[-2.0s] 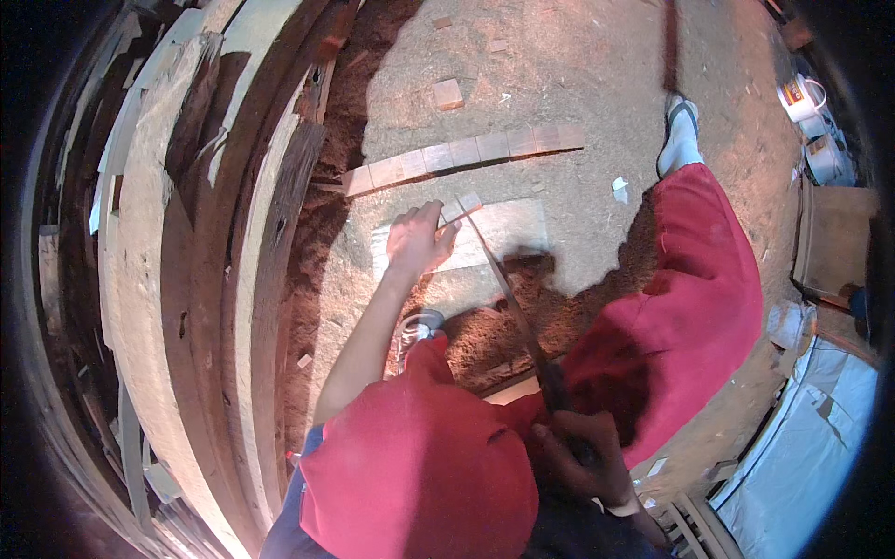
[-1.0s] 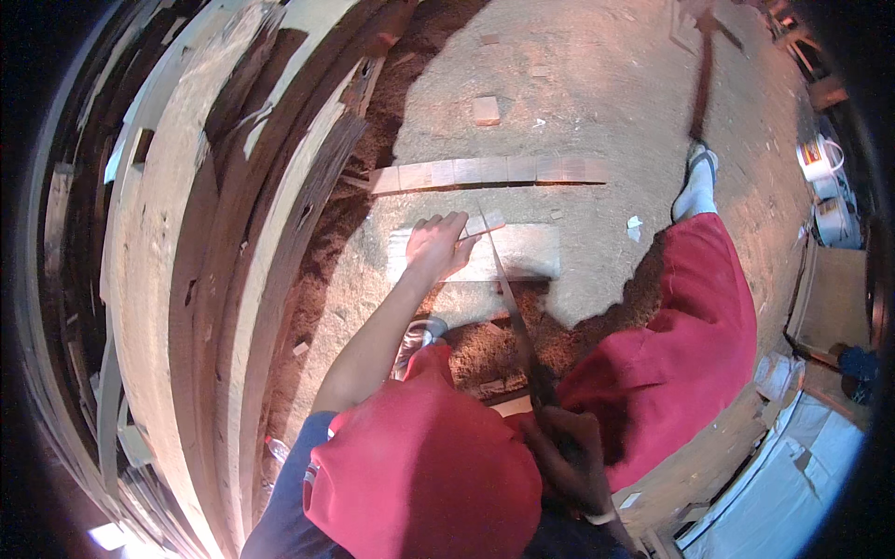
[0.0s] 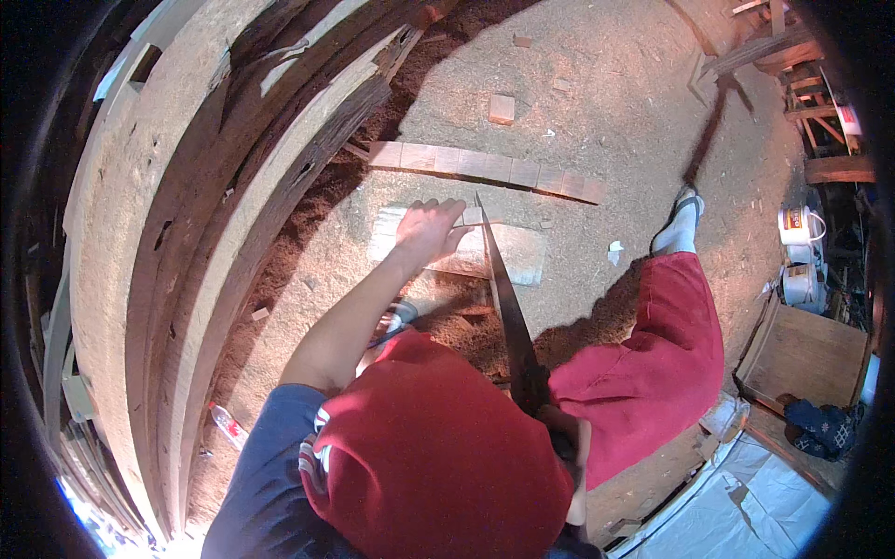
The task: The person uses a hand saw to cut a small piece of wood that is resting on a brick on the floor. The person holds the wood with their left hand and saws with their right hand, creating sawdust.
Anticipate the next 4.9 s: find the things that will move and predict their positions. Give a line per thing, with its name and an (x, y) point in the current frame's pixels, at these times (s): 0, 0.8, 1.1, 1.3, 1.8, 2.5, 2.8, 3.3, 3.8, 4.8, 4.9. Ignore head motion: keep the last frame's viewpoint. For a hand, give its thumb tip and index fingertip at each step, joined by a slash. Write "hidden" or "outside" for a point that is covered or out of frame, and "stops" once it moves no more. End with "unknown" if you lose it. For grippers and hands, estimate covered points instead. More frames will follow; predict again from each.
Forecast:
hand saw: (513, 328) (515, 334) (511, 329) (513, 324) (508, 332) (512, 364) (519, 365) (508, 348) (501, 348) (504, 339) (506, 339)
short wood strip: (468, 217) (465, 233) (466, 229) (470, 230) (472, 225) (443, 224) (461, 238) (467, 247) (473, 246) (473, 228) (474, 229)
left hand: (469, 231)/(457, 215) (455, 217)/(443, 220) (458, 213)/(444, 220) (461, 210)/(446, 221) (470, 214)/(453, 218) (402, 224)/(400, 218) (376, 191)/(382, 197) (465, 243)/(456, 224) (456, 239)/(460, 229) (459, 228)/(455, 217) (459, 230)/(456, 218)
right hand: (526, 427)/(518, 424) (532, 447)/(534, 453) (519, 421)/(524, 430) (527, 426)/(532, 437) (513, 428)/(518, 443) (492, 427)/(503, 418) (496, 428)/(501, 437) (506, 452)/(511, 469) (500, 464)/(508, 477) (498, 441)/(508, 462) (492, 445)/(503, 464)

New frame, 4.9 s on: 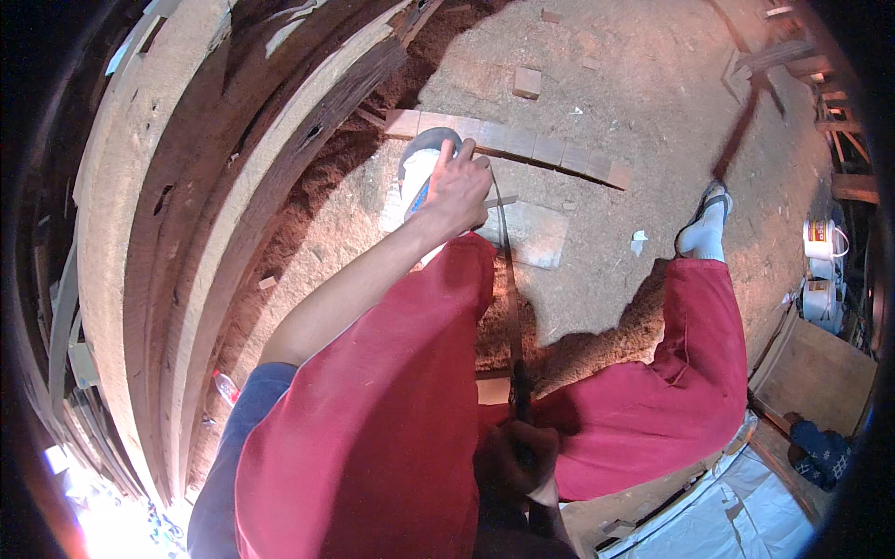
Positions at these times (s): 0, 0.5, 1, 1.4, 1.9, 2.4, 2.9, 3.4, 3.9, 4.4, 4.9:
short wood strip: (491, 204) (485, 184) (496, 200) (495, 203) (489, 201) (483, 191) (479, 190) (483, 190) (485, 196) stops
right hand: (491, 435)/(500, 456) (491, 433)/(500, 448) (505, 431)/(518, 452) (514, 433)/(520, 434) (498, 441)/(505, 460) (484, 446)/(490, 461) (496, 436)/(504, 449) (495, 443)/(498, 453) (495, 449)/(499, 475) (511, 425)/(511, 444) (504, 454)/(512, 478)

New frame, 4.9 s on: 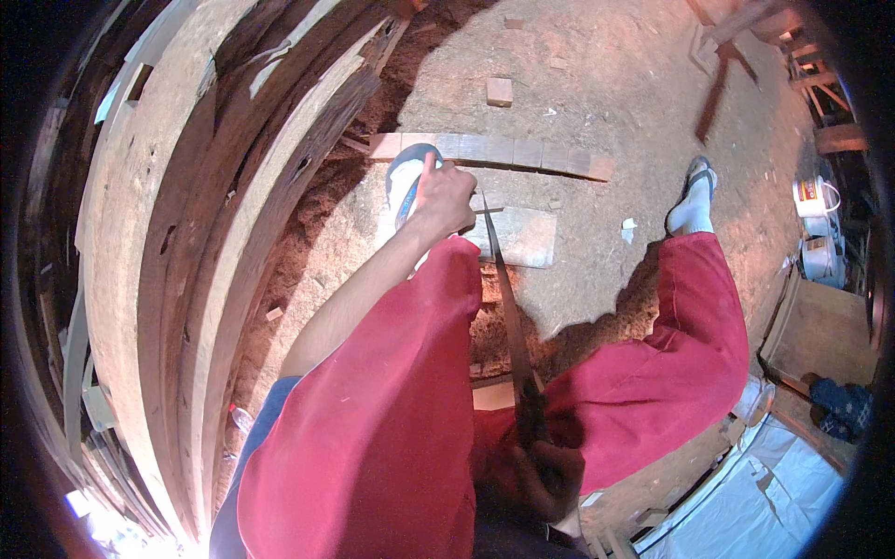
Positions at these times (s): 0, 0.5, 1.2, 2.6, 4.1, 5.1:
right hand: (521, 451)/(531, 473) (517, 443)/(519, 449) (517, 451)/(529, 459) (518, 453)/(520, 468) (497, 451)/(507, 461) (511, 448)/(521, 460)

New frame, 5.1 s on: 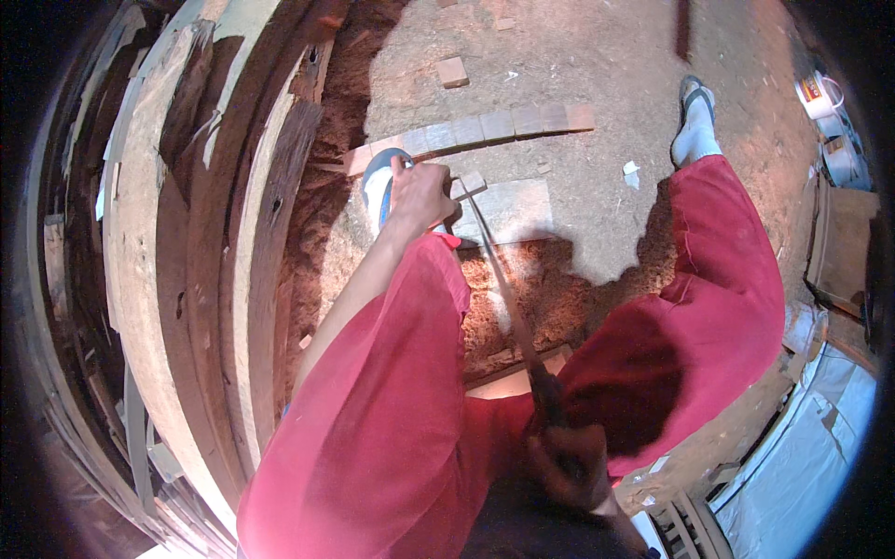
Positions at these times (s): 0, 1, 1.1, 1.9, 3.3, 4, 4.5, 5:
hand saw: (517, 319) (511, 319) (512, 321) (496, 323) (511, 320) (505, 319) (507, 324) (501, 326)
right hand: (527, 438)/(538, 450) (522, 422)/(535, 442) (523, 423)/(537, 442) (516, 439)/(524, 450) (520, 443)/(527, 437) (516, 419)/(522, 428) (500, 431)/(513, 443) (508, 439)/(524, 459)

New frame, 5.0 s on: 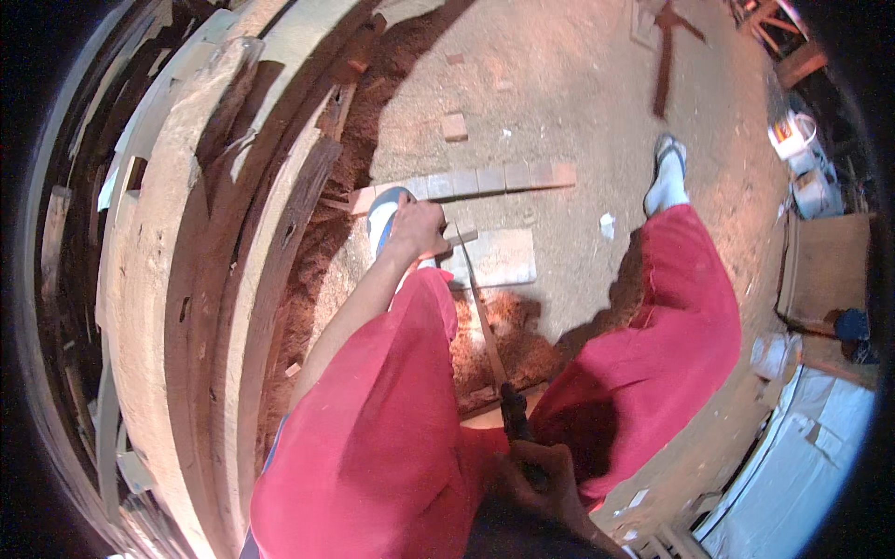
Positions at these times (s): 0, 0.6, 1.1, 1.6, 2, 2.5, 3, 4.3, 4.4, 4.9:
hand saw: (492, 352) (497, 341) (502, 338) (494, 335) (490, 344) (498, 340) (496, 336) (476, 351) (505, 346) (524, 339)
right hand: (500, 453)/(515, 472) (518, 443)/(517, 443) (517, 436)/(513, 429) (506, 422)/(503, 415) (514, 442)/(510, 436) (516, 433)/(520, 442) (511, 439)/(520, 453) (489, 452)/(495, 463) (502, 447)/(508, 455) (512, 421)/(521, 430)

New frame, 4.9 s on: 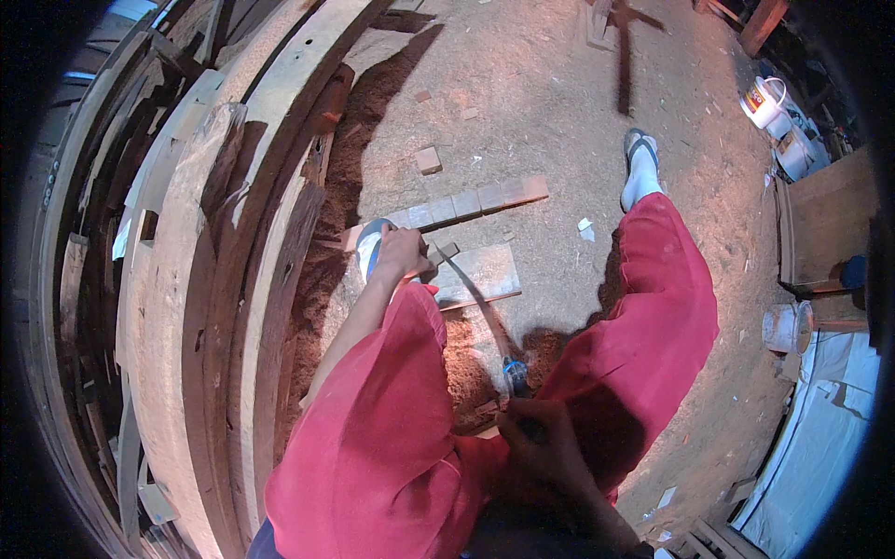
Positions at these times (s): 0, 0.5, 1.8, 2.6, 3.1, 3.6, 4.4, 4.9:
hand saw: (503, 342) (470, 354) (474, 350) (498, 331) (468, 334) (474, 333) (483, 348) (476, 356)
right hand: (500, 422)/(511, 431) (491, 427)/(500, 426) (497, 433)/(502, 444) (521, 417)/(530, 413) (494, 417)/(498, 430) (500, 414)/(504, 417) (503, 447)/(511, 439) (492, 452)/(502, 433)

